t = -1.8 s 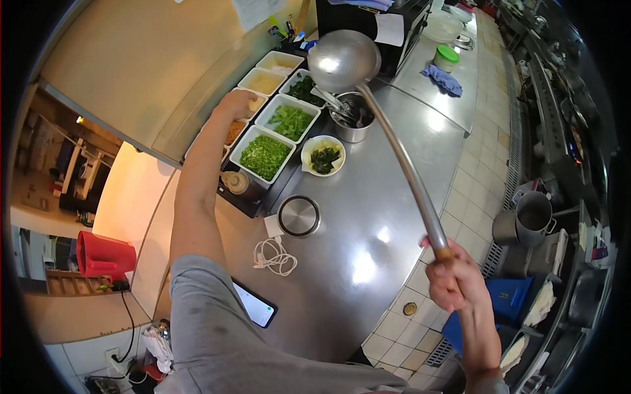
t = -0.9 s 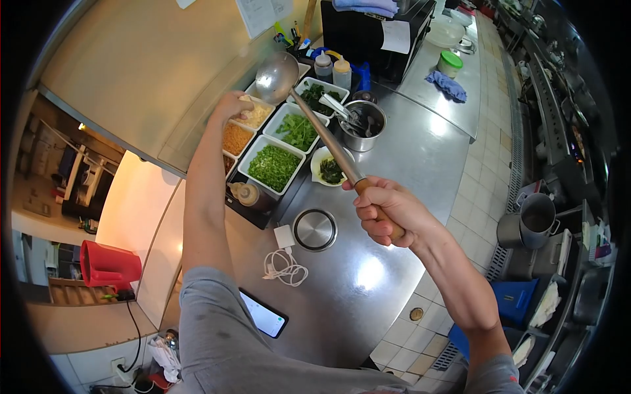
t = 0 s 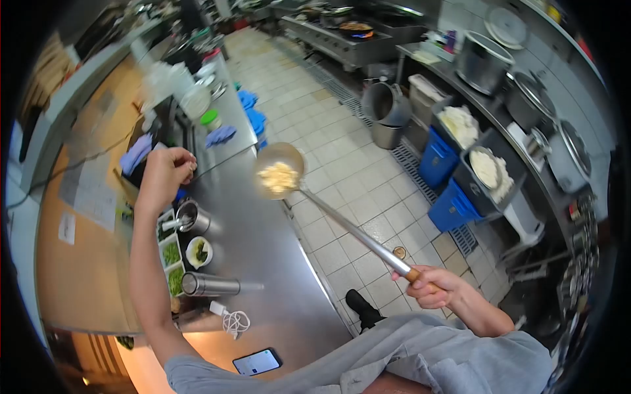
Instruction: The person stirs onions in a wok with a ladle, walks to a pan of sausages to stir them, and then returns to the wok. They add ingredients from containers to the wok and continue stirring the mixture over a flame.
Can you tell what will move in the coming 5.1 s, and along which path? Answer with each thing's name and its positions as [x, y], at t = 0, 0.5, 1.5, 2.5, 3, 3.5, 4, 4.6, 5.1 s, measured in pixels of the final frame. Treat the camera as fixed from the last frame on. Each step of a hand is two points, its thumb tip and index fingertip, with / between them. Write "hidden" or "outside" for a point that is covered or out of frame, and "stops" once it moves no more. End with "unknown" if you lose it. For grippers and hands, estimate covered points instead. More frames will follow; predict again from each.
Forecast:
long steel ladle with wooden handle: [340, 219] [528, 307] hidden hidden hidden hidden hidden hidden hidden
handful of chopped garlic: [278, 177] [555, 269] hidden hidden hidden hidden hidden hidden hidden
left hand: [191, 165]/[192, 166] [500, 258]/[499, 258] unknown
right hand: [418, 283]/[396, 276] [520, 354]/[521, 343] unknown

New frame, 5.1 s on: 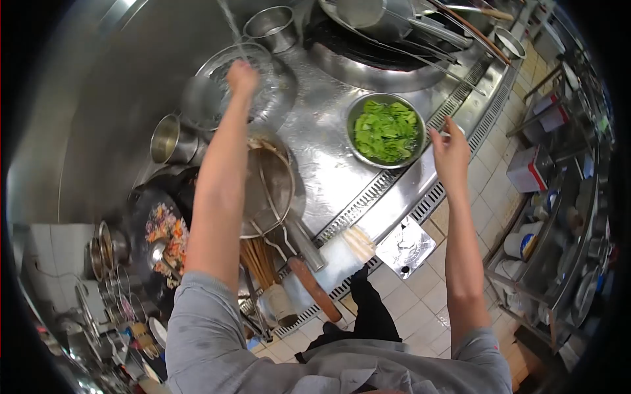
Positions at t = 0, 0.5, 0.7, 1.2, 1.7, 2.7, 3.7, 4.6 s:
long steel ladle with wooden handle: [179, 276] [179, 276] [190, 278] [186, 293] [182, 314] [173, 254] [183, 279] [198, 275]
onion and tomato stir-fry: [168, 236] [168, 236] [176, 245] [169, 255] [167, 257] [174, 243] [177, 253] [182, 251]
left hand: [252, 68]/[248, 68] [197, 265]/[185, 225] [185, 379]/[172, 362] outside/[289, 392] [325, 384]/[323, 382] [305, 356]/[302, 354] [322, 311]/[315, 302] [319, 312]/[304, 302]
right hand: [433, 132]/[444, 119] [219, 356]/[204, 336] [229, 329]/[216, 306] [226, 347]/[223, 334] [214, 363]/[216, 357] [193, 308]/[185, 289] [210, 327]/[201, 309] [243, 326]/[229, 300]

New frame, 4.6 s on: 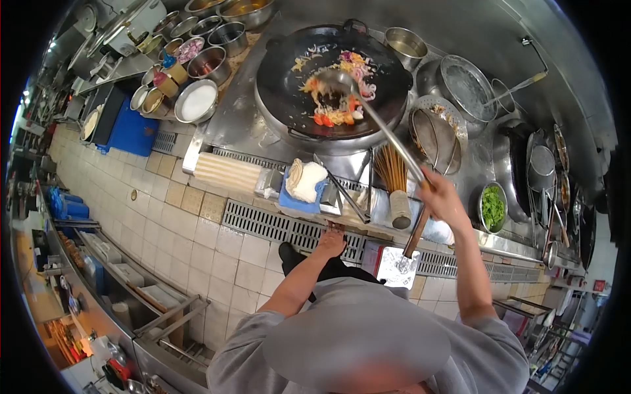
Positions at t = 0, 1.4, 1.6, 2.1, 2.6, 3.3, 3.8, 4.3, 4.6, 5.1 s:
long steel ladle with wooden handle: [383, 126] [363, 120] [360, 95] [374, 149] [355, 184] [357, 126] [352, 134] [360, 124] [362, 157] [335, 130]
folded white cloth: [306, 181] [308, 174] [308, 173] [281, 152] [293, 167] [292, 190] [304, 151] [296, 185] [304, 136] [298, 178]
black wok: [333, 83] [333, 83] [333, 83] [333, 83] [322, 104] [325, 107] [331, 94] [327, 106] [332, 80] [331, 82]
onion and tomato stir-fry: [337, 92] [316, 81] [321, 80] [322, 77] [317, 90] [330, 62] [312, 75] [333, 57] [322, 79] [326, 74]
left hand: [345, 243]/[341, 224] [315, 194]/[303, 169] [313, 189]/[302, 167] [269, 131]/[288, 139] [293, 146]/[303, 151] [295, 176]/[298, 180] [304, 140]/[311, 142] [301, 173]/[306, 173] [307, 125]/[311, 128] [306, 180]/[295, 164]
right hand: [422, 195]/[422, 172] [388, 185]/[389, 159] [364, 143]/[372, 124] [390, 241]/[402, 215] [393, 283]/[402, 247] [384, 206]/[393, 175] [380, 208]/[387, 177] [382, 204]/[389, 171] [388, 231]/[396, 202] [354, 194]/[360, 172]

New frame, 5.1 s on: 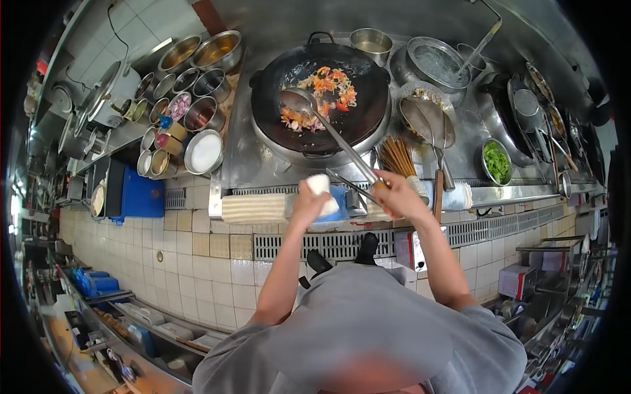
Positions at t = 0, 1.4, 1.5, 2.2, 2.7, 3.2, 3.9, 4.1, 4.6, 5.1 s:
long steel ladle with wooden handle: [342, 143] [348, 105] [350, 122] [373, 135] [352, 155] [357, 144] [331, 123] [358, 148] [382, 114] [348, 131]
folded white cloth: [320, 193] [329, 205] stops
onion and tomato stir-fry: [319, 98] [321, 104] [324, 102] [317, 109] [310, 113] [294, 123] [316, 112] [325, 113] [316, 102] [310, 107]
left hand: [329, 192]/[315, 182] [378, 246]/[371, 225] [378, 244]/[370, 224] [375, 243]/[369, 226] [325, 281]/[317, 278] [301, 296]/[296, 297] [281, 284]/[275, 280] [288, 293]/[285, 290] [289, 288]/[286, 288] [295, 302]/[292, 300]
right hand: [376, 190]/[374, 171] [384, 149]/[379, 125] [391, 171]/[383, 148] [421, 174]/[413, 156] [409, 195]/[398, 177] [396, 181]/[390, 161] [369, 162]/[365, 143] [419, 187]/[406, 162] [398, 170]/[402, 148] [383, 175]/[381, 157]

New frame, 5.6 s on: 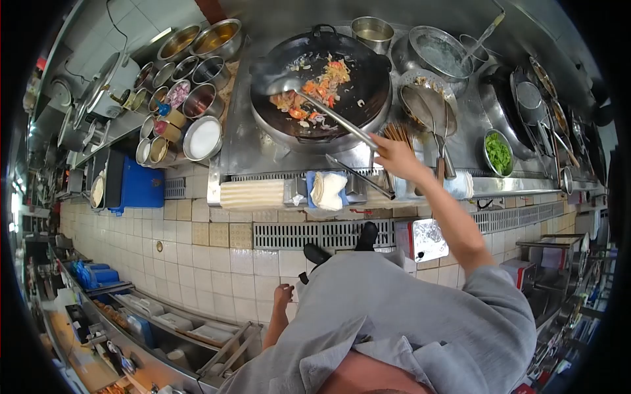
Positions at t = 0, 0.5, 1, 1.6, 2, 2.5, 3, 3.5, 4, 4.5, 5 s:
long steel ladle with wooden handle: [333, 115] [383, 134] [343, 124] [355, 113] [358, 129] [351, 111] [349, 118] [349, 118] [349, 118] hidden hidden
onion and tomato stir-fry: [315, 91] [328, 87] [313, 86] [314, 88] [308, 87] [314, 90] [311, 91] [311, 91] [311, 91] hidden hidden
left hand: [293, 287]/[289, 285] [296, 287]/[293, 285] [293, 289]/[291, 288] [284, 290]/[283, 289] [273, 293]/[273, 293] [291, 293]/[290, 293] [317, 332]/[320, 335] [270, 323]/[269, 322] [202, 318]/[201, 316] [161, 329]/[164, 328] [114, 324]/[115, 324]
right hand: [377, 159]/[372, 132] [429, 185]/[424, 160] [377, 179]/[379, 157] [376, 166]/[378, 145] [381, 193]/[388, 169] [373, 163]/[376, 142] [300, 206]/[295, 179] [296, 265]/[295, 254] [265, 258]/[274, 259] [173, 237]/[178, 233] [113, 254]/[116, 249]

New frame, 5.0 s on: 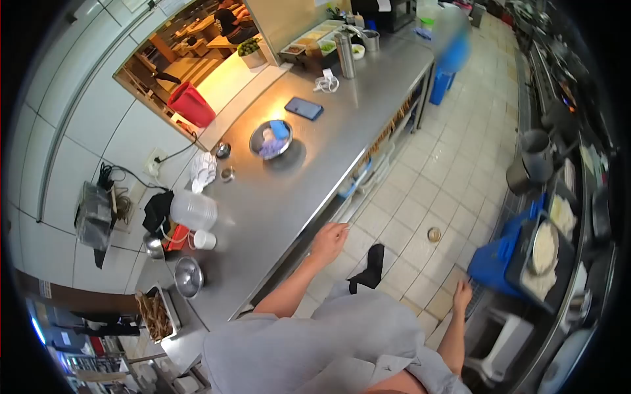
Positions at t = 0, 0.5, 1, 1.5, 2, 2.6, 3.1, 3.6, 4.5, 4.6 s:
lavender-blue towel: [426, 33] [426, 33] [426, 33] [426, 31] [459, 10] [500, 24] [514, 36] [520, 54] [536, 58] [535, 58]
left hand: [346, 230]/[346, 225] [436, 100]/[435, 98] [434, 47]/[430, 43] [427, 33]/[425, 31] [462, 5]/[459, 4] [488, 10]/[495, 17] [504, 30]/[513, 36] [522, 51]/[522, 52] [534, 55]/[536, 57] [534, 55]/[536, 58]
right hand: [459, 281]/[460, 284] [447, 273]/[444, 280] [504, 153]/[506, 157] [489, 107]/[491, 110] [472, 24]/[477, 25] [510, 28]/[508, 29] [522, 37]/[519, 37] [525, 60]/[524, 62] [535, 59]/[538, 61] [535, 59]/[537, 61]

